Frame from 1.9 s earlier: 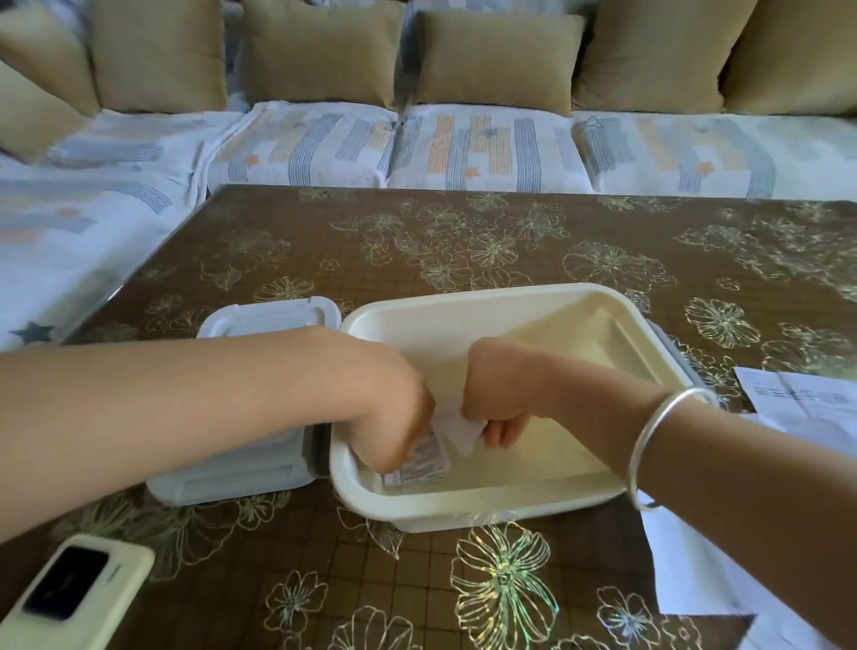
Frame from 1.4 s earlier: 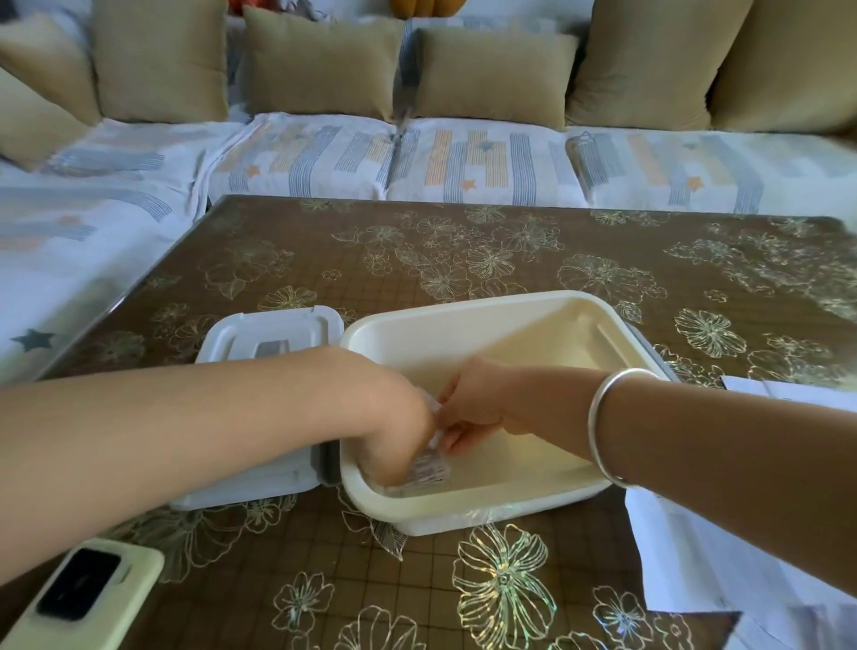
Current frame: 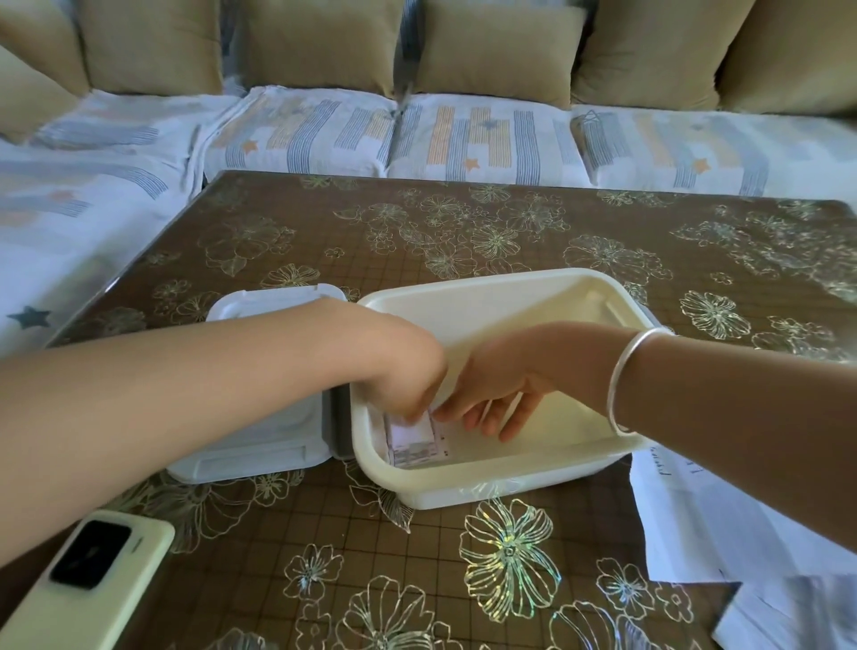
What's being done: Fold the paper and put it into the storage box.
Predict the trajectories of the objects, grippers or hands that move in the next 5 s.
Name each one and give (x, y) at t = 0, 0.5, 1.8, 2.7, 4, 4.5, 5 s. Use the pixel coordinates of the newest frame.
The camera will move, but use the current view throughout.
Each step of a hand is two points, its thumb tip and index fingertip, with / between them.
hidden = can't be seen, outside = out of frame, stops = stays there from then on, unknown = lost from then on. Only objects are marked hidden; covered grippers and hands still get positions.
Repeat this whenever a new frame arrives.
left hand: (412, 394)/(417, 405) (438, 348)/(471, 393) outside outside outside/(571, 628) outside/(575, 613) outside/(543, 625)
right hand: (435, 422)/(455, 418) (468, 361)/(467, 362) outside outside outside/(575, 628) outside outside

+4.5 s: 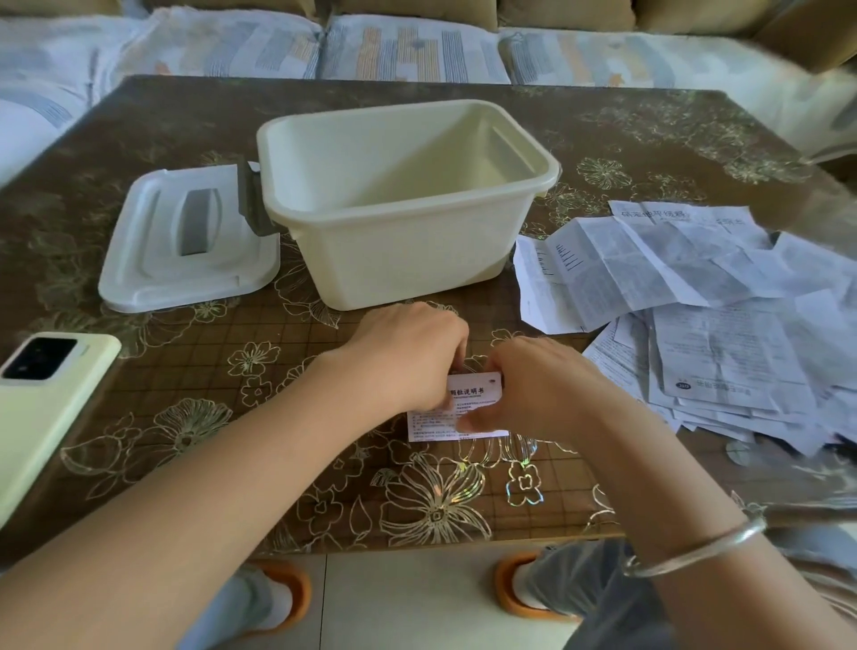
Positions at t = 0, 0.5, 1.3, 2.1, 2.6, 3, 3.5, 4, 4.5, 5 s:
white leaflet with black heading: (458, 406) (452, 371) (434, 408) (441, 360) (366, 108) (314, 181) (330, 245) (331, 250) (330, 246) (330, 215)
left hand: (468, 394)/(470, 356) (451, 377)/(443, 362) (424, 384)/(445, 384) (436, 338)/(427, 324) (396, 90)/(399, 80) (337, 118)/(335, 116) (323, 115)/(329, 127) (323, 116)/(327, 129) (321, 119)/(327, 129) (339, 63)/(349, 80)
right hand: (450, 421)/(487, 385) (485, 384)/(480, 372) (490, 393)/(473, 399) (467, 373)/(474, 372) (387, 130)/(397, 134) (331, 201)/(343, 202) (340, 267)/(359, 266) (334, 265)/(364, 261) (324, 256)/(359, 257) (364, 177)/(370, 176)

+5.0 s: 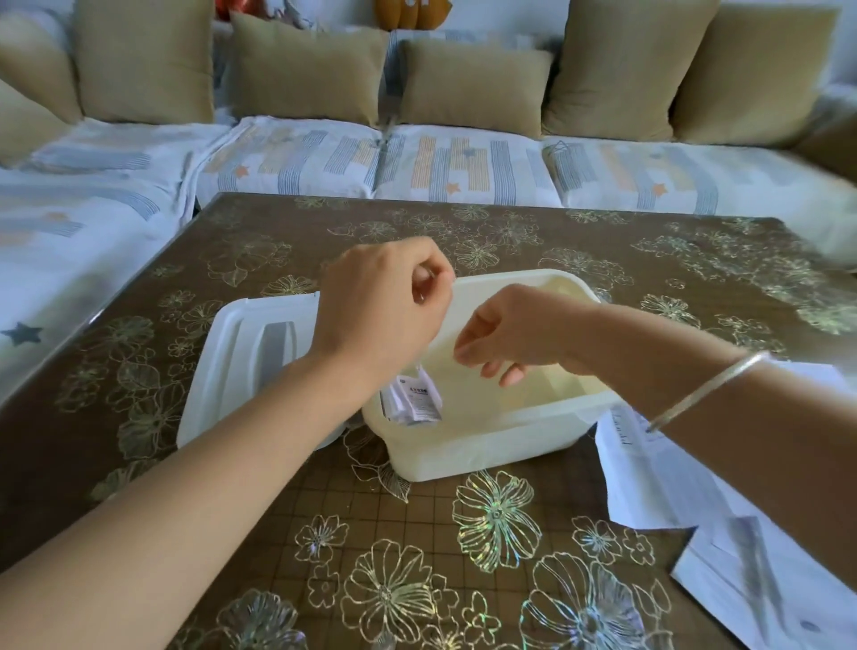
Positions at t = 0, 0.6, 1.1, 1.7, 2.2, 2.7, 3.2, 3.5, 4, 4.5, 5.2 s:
left hand: (445, 270)/(452, 282) (716, 564)/(712, 573) (607, 643)/(644, 591) outside (502, 638)/(487, 644) outside/(471, 553) outside/(543, 630) outside/(551, 634) (429, 624)/(524, 636) (447, 613)/(524, 568) outside
right hand: (453, 359)/(459, 357) (803, 587)/(803, 547) outside/(692, 626) outside/(617, 627) (580, 643)/(593, 590) (580, 643)/(603, 585) (589, 646)/(582, 598) outside/(597, 608) outside outside outside

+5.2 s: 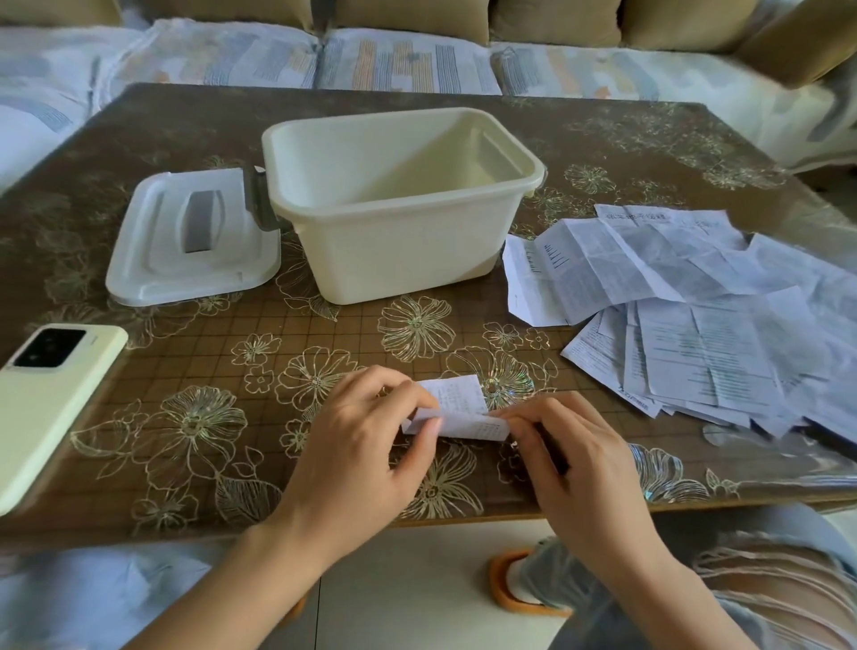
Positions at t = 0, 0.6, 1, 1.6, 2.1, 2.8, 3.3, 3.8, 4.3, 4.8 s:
white leaflet with black heading: hidden hidden hidden hidden hidden (358, 207) (332, 233) (339, 244) hidden hidden
white leaflet with dense black text: (453, 410) (443, 404) (440, 406) (440, 406) (443, 408) (436, 125) (377, 235) (363, 207) (350, 261) (341, 255)
left hand: (433, 411)/(425, 416) (416, 395)/(408, 390) (418, 399)/(410, 366) (425, 424)/(425, 390) (396, 373)/(414, 358) (301, 116)/(328, 120) (341, 208)/(335, 233) (329, 236)/(328, 253) (324, 189)/(326, 218) (264, 130)/(305, 149)
right hand: (519, 416)/(504, 416) (474, 388)/(483, 375) (472, 387)/(477, 374) (445, 397)/(445, 370) (422, 417)/(436, 378) (422, 124)/(427, 136) (366, 233)/(380, 237) (364, 217)/(367, 205) (341, 254)/(344, 252) (344, 236)/(358, 247)

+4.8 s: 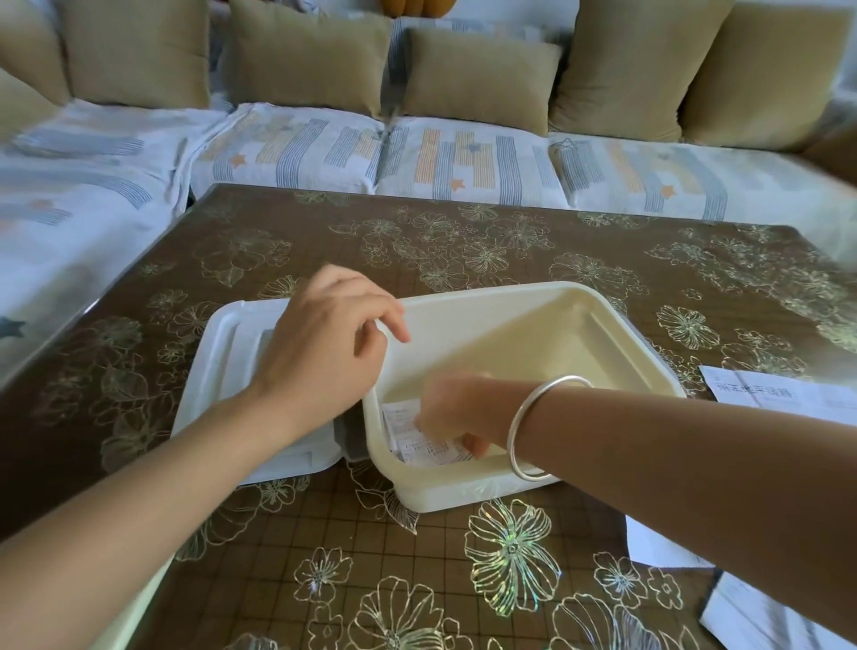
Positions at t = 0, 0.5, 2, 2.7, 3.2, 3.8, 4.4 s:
white leaflet with dense black text: (420, 432) (413, 427) (406, 398) (407, 405) (402, 406) (407, 395) (413, 411)
left hand: (363, 321)/(403, 338) (359, 329)/(409, 340) (366, 323)/(407, 341) (363, 325)/(407, 344) (360, 319)/(399, 326) (360, 317)/(399, 311) (362, 318)/(402, 315)
right hand: (426, 410)/(439, 421) (416, 438)/(421, 435) (415, 375)/(416, 363) (409, 380)/(415, 374) (399, 387)/(387, 347) (413, 371)/(403, 357) (403, 372)/(401, 368)

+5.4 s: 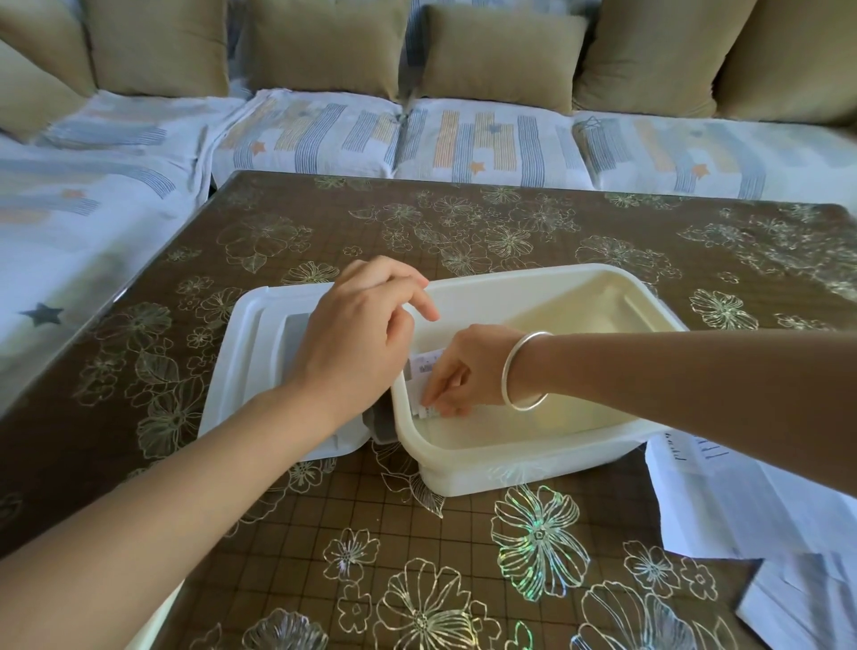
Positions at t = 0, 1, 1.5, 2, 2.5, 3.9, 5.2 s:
white leaflet with dense black text: (427, 379) (454, 374) stops
white leaflet with green heading: hidden hidden outside outside (830, 625) outside (589, 642)
folded printed paper slip: (435, 407) (459, 424) (463, 424) hidden hidden hidden hidden
left hand: (388, 304)/(426, 317) (392, 299)/(433, 312) (463, 297)/(508, 315) (806, 600)/outside outside outside outside/(597, 649)
right hand: (437, 402)/(422, 406) (457, 405)/(447, 414) (527, 336)/(518, 353) outside outside outside/(695, 641) outside

